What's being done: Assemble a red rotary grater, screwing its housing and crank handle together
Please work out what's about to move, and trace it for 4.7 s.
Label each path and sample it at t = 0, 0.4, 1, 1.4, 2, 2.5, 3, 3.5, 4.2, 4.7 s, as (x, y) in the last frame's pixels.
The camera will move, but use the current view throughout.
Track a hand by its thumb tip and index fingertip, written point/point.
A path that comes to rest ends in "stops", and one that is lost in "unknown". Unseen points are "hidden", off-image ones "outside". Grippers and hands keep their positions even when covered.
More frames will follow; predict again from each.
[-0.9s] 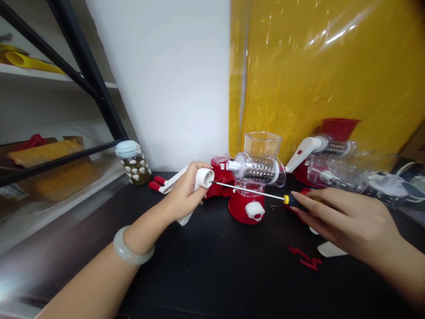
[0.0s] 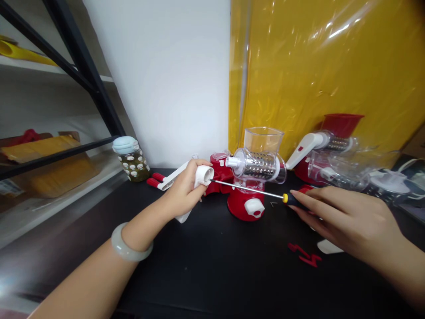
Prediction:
white plastic crank handle: (201, 177) (202, 178) (205, 181) (205, 181) (195, 173) (194, 173) (192, 170) (192, 172) (193, 172) (189, 170)
black and yellow screwdriver: (285, 198) (284, 199) (281, 205) (281, 211) (273, 193) (272, 197) (269, 200) (274, 200) (276, 200) (273, 196)
left hand: (206, 184)/(210, 168) (204, 185)/(211, 169) (204, 187)/(212, 175) (202, 188)/(213, 175) (197, 180)/(203, 165) (197, 180)/(202, 166) (195, 178)/(199, 163) (195, 179)/(200, 164) (194, 180)/(200, 164) (195, 179)/(197, 162)
right hand: (302, 208)/(294, 199) (302, 208)/(293, 199) (291, 216)/(284, 205) (285, 216)/(290, 225) (298, 206)/(290, 196) (292, 203)/(285, 197) (286, 211)/(285, 193) (296, 215)/(287, 200) (290, 206)/(292, 191) (305, 213)/(292, 198)

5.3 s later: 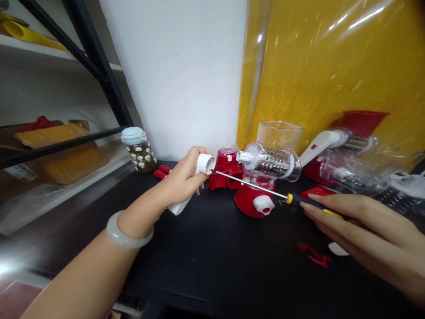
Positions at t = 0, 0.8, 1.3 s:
right hand: (334, 232)/(307, 212) (306, 216)/(295, 201) (299, 208)/(291, 197)

